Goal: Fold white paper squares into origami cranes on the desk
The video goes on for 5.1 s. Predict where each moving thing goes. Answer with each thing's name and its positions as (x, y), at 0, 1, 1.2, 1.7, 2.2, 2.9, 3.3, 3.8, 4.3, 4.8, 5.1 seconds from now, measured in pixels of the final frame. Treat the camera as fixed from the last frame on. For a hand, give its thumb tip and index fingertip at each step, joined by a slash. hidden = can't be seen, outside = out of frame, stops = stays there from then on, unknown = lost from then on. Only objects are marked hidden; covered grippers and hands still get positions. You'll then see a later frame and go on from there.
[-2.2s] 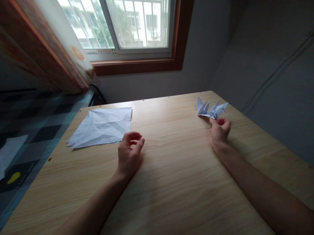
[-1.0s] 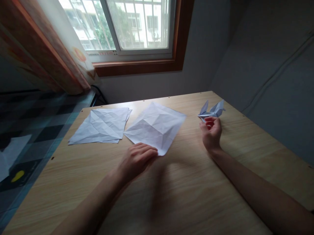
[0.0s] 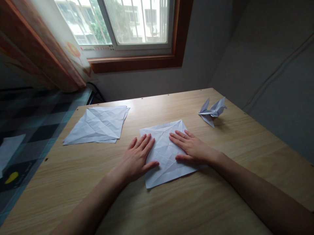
creased white paper square: (168, 153) (169, 150) (170, 150) (190, 108) (168, 141) (170, 149) (166, 141) (163, 141) (162, 145) (163, 146) (161, 144)
left hand: (159, 163)/(155, 140) (154, 160)/(146, 134) (153, 159)/(146, 133) (149, 150)/(135, 125) (146, 149)/(136, 124) (147, 155)/(153, 154) (144, 150)/(144, 152) (146, 146)/(146, 130) (161, 165)/(163, 145) (154, 156)/(155, 139) (154, 156)/(154, 138)
right hand: (176, 158)/(169, 138) (185, 139)/(184, 126) (185, 139)/(182, 127) (198, 127)/(204, 116) (186, 144)/(188, 147) (184, 151)/(183, 148) (186, 159)/(182, 150) (182, 140)/(185, 132) (172, 159)/(168, 139) (181, 164)/(173, 136) (176, 160)/(166, 156)

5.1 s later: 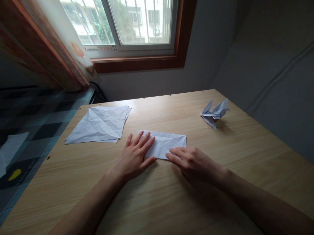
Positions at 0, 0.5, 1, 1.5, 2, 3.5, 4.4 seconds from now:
creased white paper square: (162, 145) (155, 143) (154, 139) (153, 138) (154, 138) (163, 147) (163, 146)
left hand: (155, 158)/(155, 139) (157, 159)/(158, 159) (156, 154)/(162, 150) (157, 155)/(163, 148) (155, 153)/(160, 148) (159, 160)/(159, 144) (162, 162)/(165, 147)
right hand: (177, 162)/(167, 158) (173, 157)/(166, 151) (175, 148)/(167, 140) (167, 158)/(163, 141) (172, 160)/(175, 137) (180, 155)/(173, 153) (183, 144)/(180, 146)

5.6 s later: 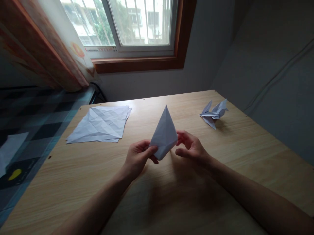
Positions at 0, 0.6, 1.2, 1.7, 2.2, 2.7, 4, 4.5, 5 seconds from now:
creased white paper square: (164, 136) (157, 138) (155, 136) (165, 153) (167, 154) (165, 157) (160, 143) (163, 142) (163, 145)
left hand: (159, 148)/(157, 150) (156, 147)/(154, 142) (152, 140)/(150, 138) (159, 148)/(159, 148) (159, 147)/(157, 146) (157, 146)/(157, 143) (164, 157)/(156, 130) (164, 158)/(160, 133) (165, 159)/(155, 130)
right hand: (173, 153)/(170, 136) (170, 159)/(172, 159) (170, 158)/(171, 158) (168, 153)/(167, 146) (167, 149)/(167, 151) (169, 131)/(173, 142) (159, 149)/(159, 133) (165, 144)/(164, 133) (163, 140)/(166, 137)

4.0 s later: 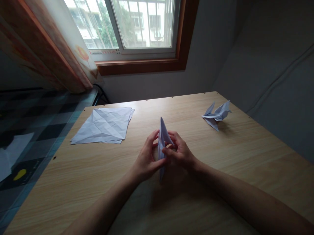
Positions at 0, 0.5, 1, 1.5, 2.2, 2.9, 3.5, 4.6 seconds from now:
creased white paper square: (163, 145) (167, 143) (166, 147) (167, 151) (165, 156) (167, 155) (170, 151) (166, 142)
left hand: (168, 159)/(160, 131) (167, 160)/(164, 135) (169, 160)/(159, 131) (156, 153)/(165, 137) (166, 166)/(166, 146) (167, 167)/(164, 145) (170, 169)/(163, 147) (165, 161)/(167, 155)
right hand: (162, 150)/(163, 134) (168, 146)/(168, 134) (167, 142)/(170, 139) (176, 143)/(168, 143) (168, 158)/(168, 151) (177, 163)/(171, 145) (184, 149)/(174, 138) (174, 156)/(175, 156)

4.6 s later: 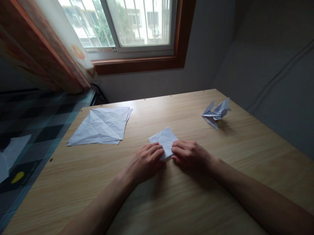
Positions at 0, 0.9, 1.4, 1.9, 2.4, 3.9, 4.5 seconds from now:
creased white paper square: (164, 142) (164, 142) (165, 143) (164, 148) (165, 149) (167, 148) (169, 151)
left hand: (164, 161)/(165, 155) (160, 155)/(162, 158) (161, 156)/(162, 158) (159, 152)/(159, 155) (158, 153)/(163, 152) (164, 162)/(163, 147) (164, 161)/(167, 149)
right hand: (173, 156)/(174, 156) (176, 150)/(176, 155) (174, 151)/(176, 154) (172, 152)/(173, 154) (173, 149)/(172, 152) (186, 148)/(174, 144) (176, 144)/(172, 142)

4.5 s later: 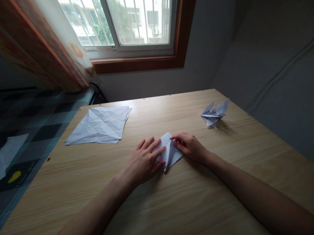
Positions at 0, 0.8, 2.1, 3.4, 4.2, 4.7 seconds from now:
creased white paper square: (168, 151) (167, 150) (166, 152) (164, 145) stops
left hand: (163, 161)/(166, 148) (165, 164)/(167, 148) (170, 177)/(166, 141) (161, 157)/(159, 154) (164, 163)/(159, 154) (160, 154)/(160, 147)
right hand: (175, 143)/(171, 141) (172, 152)/(172, 154) (168, 166)/(164, 144) (172, 161)/(173, 152) (175, 152)/(175, 158) (176, 152)/(174, 158)

